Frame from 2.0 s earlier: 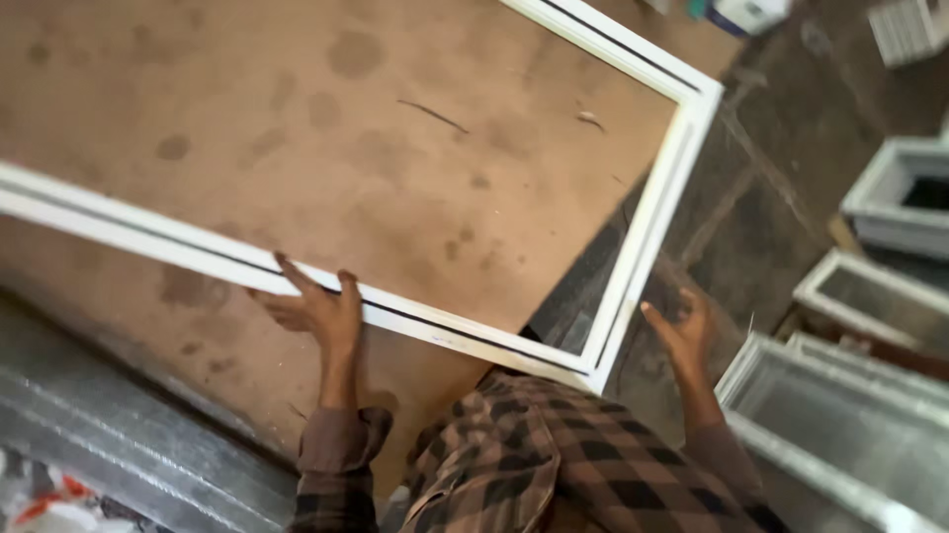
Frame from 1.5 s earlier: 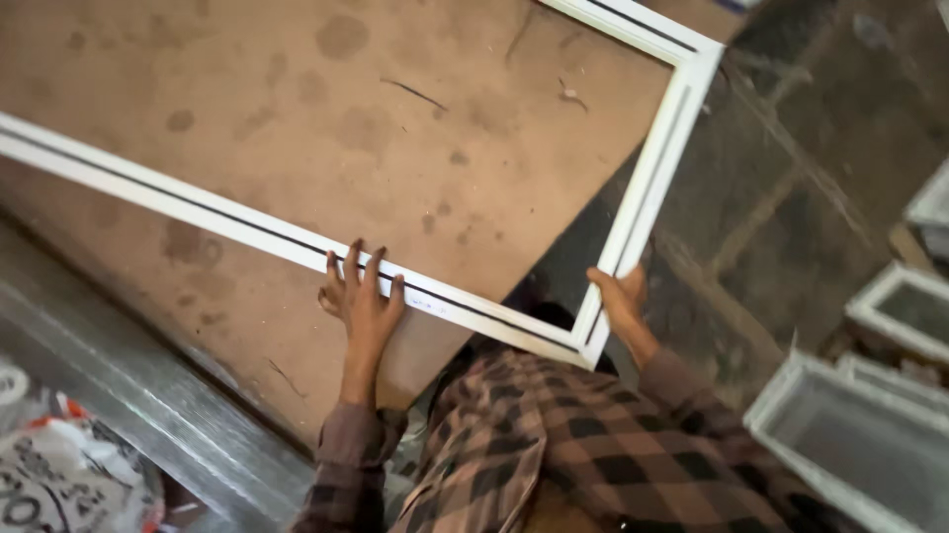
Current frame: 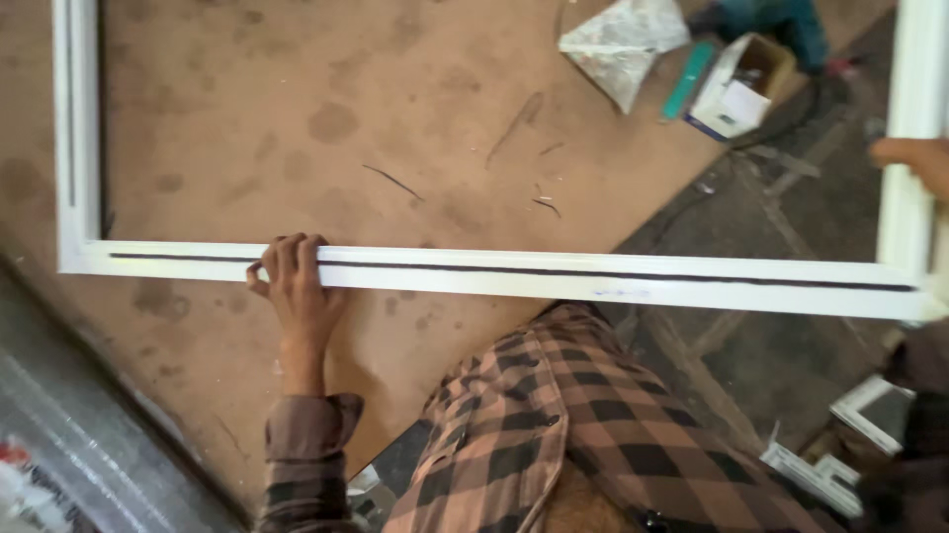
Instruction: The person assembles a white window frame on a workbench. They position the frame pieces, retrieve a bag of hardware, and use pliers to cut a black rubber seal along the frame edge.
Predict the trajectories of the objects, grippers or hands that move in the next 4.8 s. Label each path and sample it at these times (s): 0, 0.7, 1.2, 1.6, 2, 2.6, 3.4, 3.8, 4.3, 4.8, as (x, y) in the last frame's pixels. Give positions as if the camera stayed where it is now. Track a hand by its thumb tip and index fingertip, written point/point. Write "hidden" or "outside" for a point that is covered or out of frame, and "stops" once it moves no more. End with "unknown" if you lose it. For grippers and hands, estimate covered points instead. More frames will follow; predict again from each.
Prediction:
white window frame: (474, 275) (570, 287) (538, 314) (491, 258) (527, 180) (451, 191) (386, 122) (406, 106) (443, 136) (426, 132)
teal corded drill: (771, 21) (771, 21) (771, 21) (771, 21) (771, 21) (756, 75) (757, 99) (851, 203) (775, 282) (745, 276)
left hand: (336, 268)/(315, 240) (400, 357)/(383, 354) (401, 333)/(364, 341) (443, 264)/(411, 273) (445, 218)/(424, 223) (393, 215)/(360, 233) (354, 186)/(344, 174) (357, 167)/(354, 150) (404, 175)/(402, 156) (389, 171)/(386, 145)
right hand: (853, 142)/(920, 109) (831, 39)/outside (832, 113)/(848, 34) (877, 65)/(915, 8) (896, 100)/(916, 63) (758, 96)/(791, 44) (810, 141)/(814, 143) (859, 266)/(861, 277) (834, 292)/(850, 314) (801, 294)/(819, 313)

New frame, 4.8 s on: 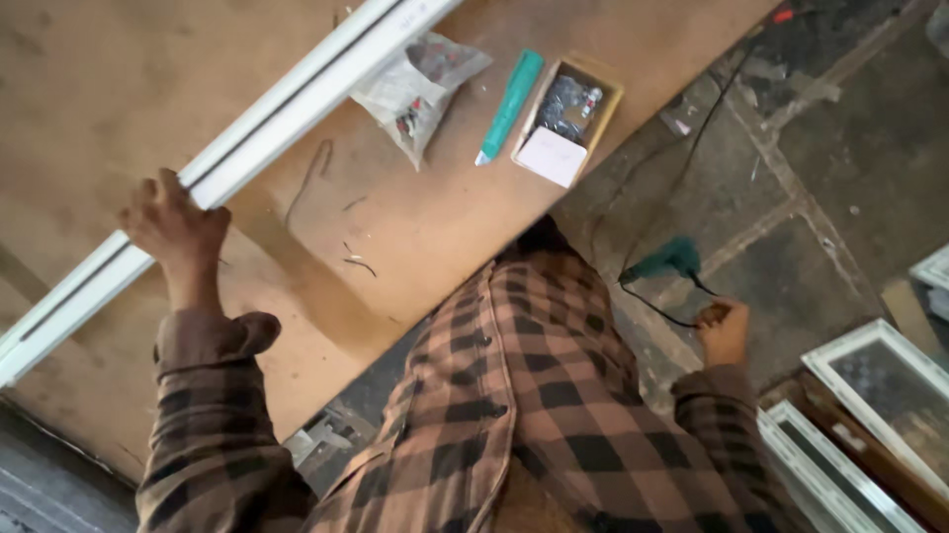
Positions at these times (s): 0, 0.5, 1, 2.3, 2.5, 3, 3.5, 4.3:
white window frame: (237, 155) (237, 166) (235, 143) (302, 105) (331, 72) (332, 74) (304, 155) (338, 149)
teal corded drill: (667, 262) (656, 167) (657, 148) hidden hidden hidden hidden hidden
small cardboard box of screws: (566, 121) (566, 121) (566, 121) (570, 133) (593, 94) outside outside (528, 72)
left hand: (197, 212)/(180, 188) (204, 216)/(188, 202) (216, 189)/(203, 170) (267, 163)/(241, 140) (254, 174)/(223, 144) (269, 178)/(235, 163) (272, 229)/(254, 219) (301, 266)/(279, 239)
right hand: (723, 288)/(737, 312) (721, 201)/(730, 213) (743, 143)/(720, 155) (605, 142)/(622, 104) (632, 106)/(635, 108) outside outside (490, 101)/(512, 13)

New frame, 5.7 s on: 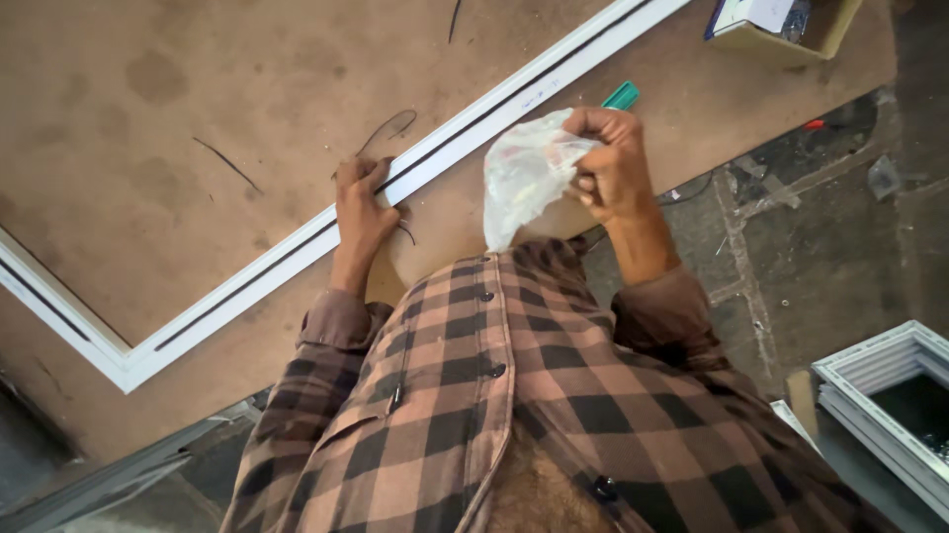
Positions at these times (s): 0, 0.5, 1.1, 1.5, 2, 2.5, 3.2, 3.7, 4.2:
white window frame: (430, 158) (442, 174) (447, 203) stops
clear plastic bag of hardware: (531, 170) (609, 110) (536, 132) (532, 155) (525, 127) (521, 130) (513, 119) (542, 103) outside
left hand: (400, 210)/(390, 162) (392, 230)/(394, 186) (477, 180)/(442, 135) (474, 161)/(479, 154) (486, 69)/(490, 55) (473, 95)/(480, 83) (471, 121)/(482, 109) (431, 165)/(433, 155) (411, 202)/(411, 191)
right hand: (567, 151)/(565, 149) (697, 101)/(705, 102) (601, 122)/(609, 117) (575, 137)/(593, 115) (577, 117)/(576, 104) (541, 146)/(560, 107) (496, 140)/(497, 104) (551, 95)/(578, 93) outside

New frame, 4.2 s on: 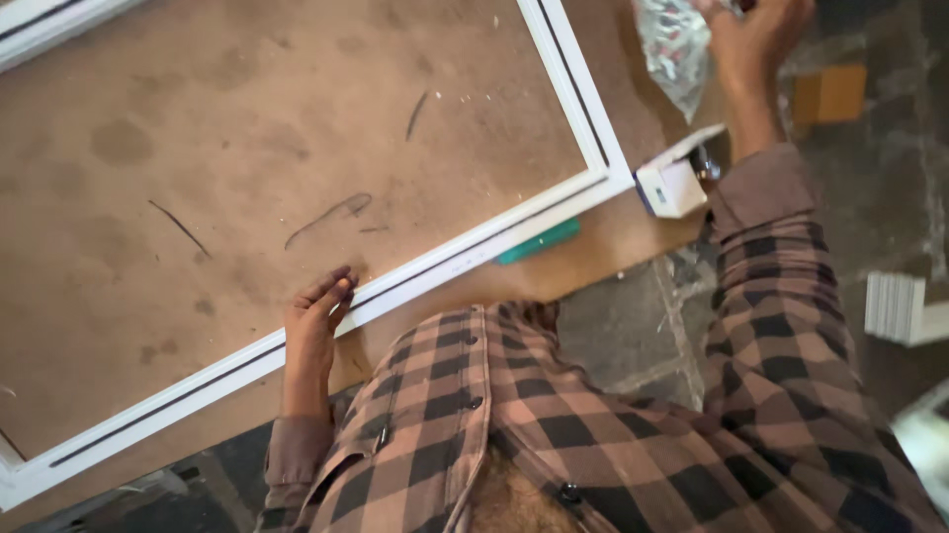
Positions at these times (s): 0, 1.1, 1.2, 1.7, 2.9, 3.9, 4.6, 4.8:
white window frame: (371, 301) (370, 301) (374, 300) (367, 296) (342, 266) (335, 240) stops
left hand: (341, 284)/(344, 271) (369, 317)/(349, 289) (381, 330)/(358, 290) (362, 328)/(350, 293) (310, 356)/(277, 339) (258, 407)/(234, 401) (138, 463)/(126, 462) outside
right hand: outside (587, 163)/(626, 114) (529, 224)/(541, 169) (493, 274)/(504, 219) (441, 280)/(443, 207) (387, 251)/(378, 177) (302, 298)/(274, 236) (198, 320)/(151, 266)

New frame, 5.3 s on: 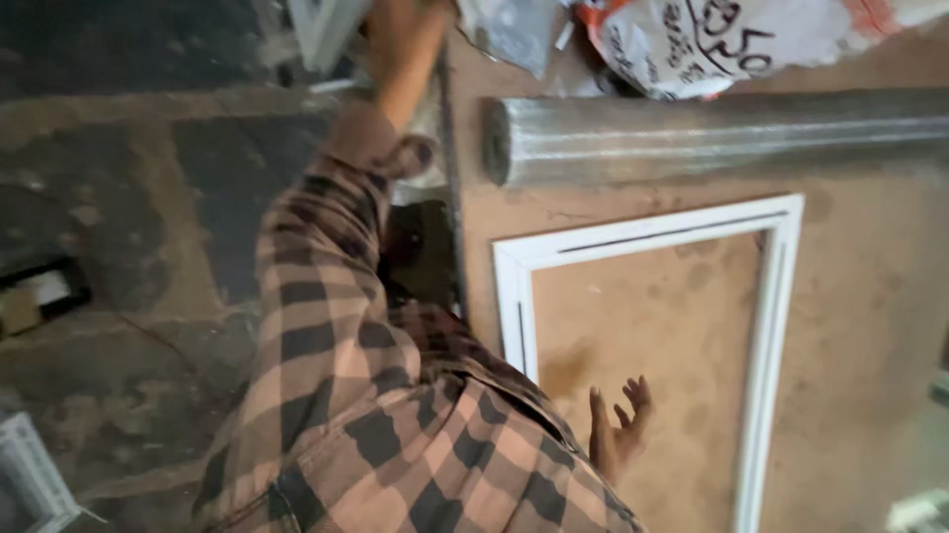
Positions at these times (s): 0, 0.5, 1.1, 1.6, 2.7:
cream plastic pouch: (507, 30) (596, 16) (572, 23) (545, 33) (545, 23)
right hand: (598, 396)/(643, 384) (614, 425)/(644, 420) (618, 412)/(642, 407) (609, 419)/(631, 415) (589, 432)/(608, 431)

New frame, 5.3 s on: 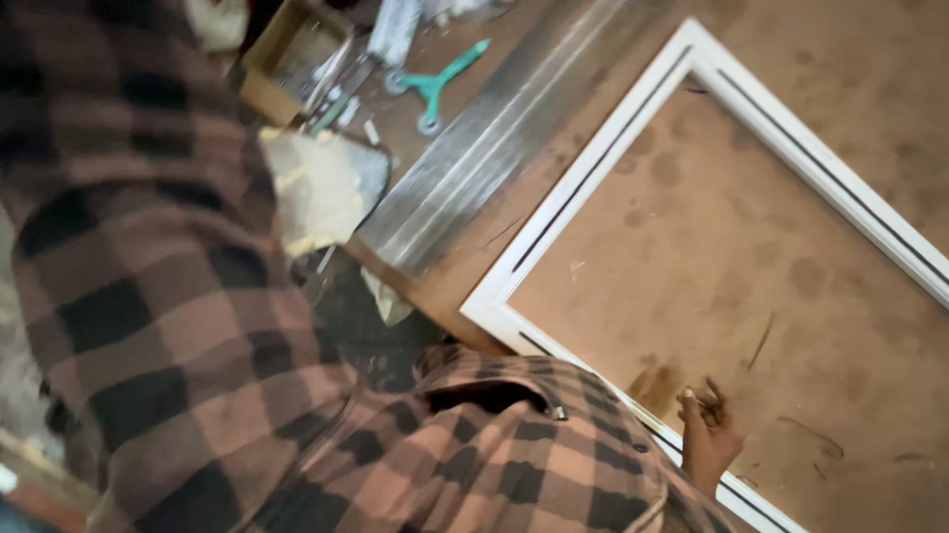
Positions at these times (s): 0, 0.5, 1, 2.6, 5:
right hand: (688, 395)/(707, 381) (673, 389)/(695, 377) (686, 433)/(711, 431) outside outside

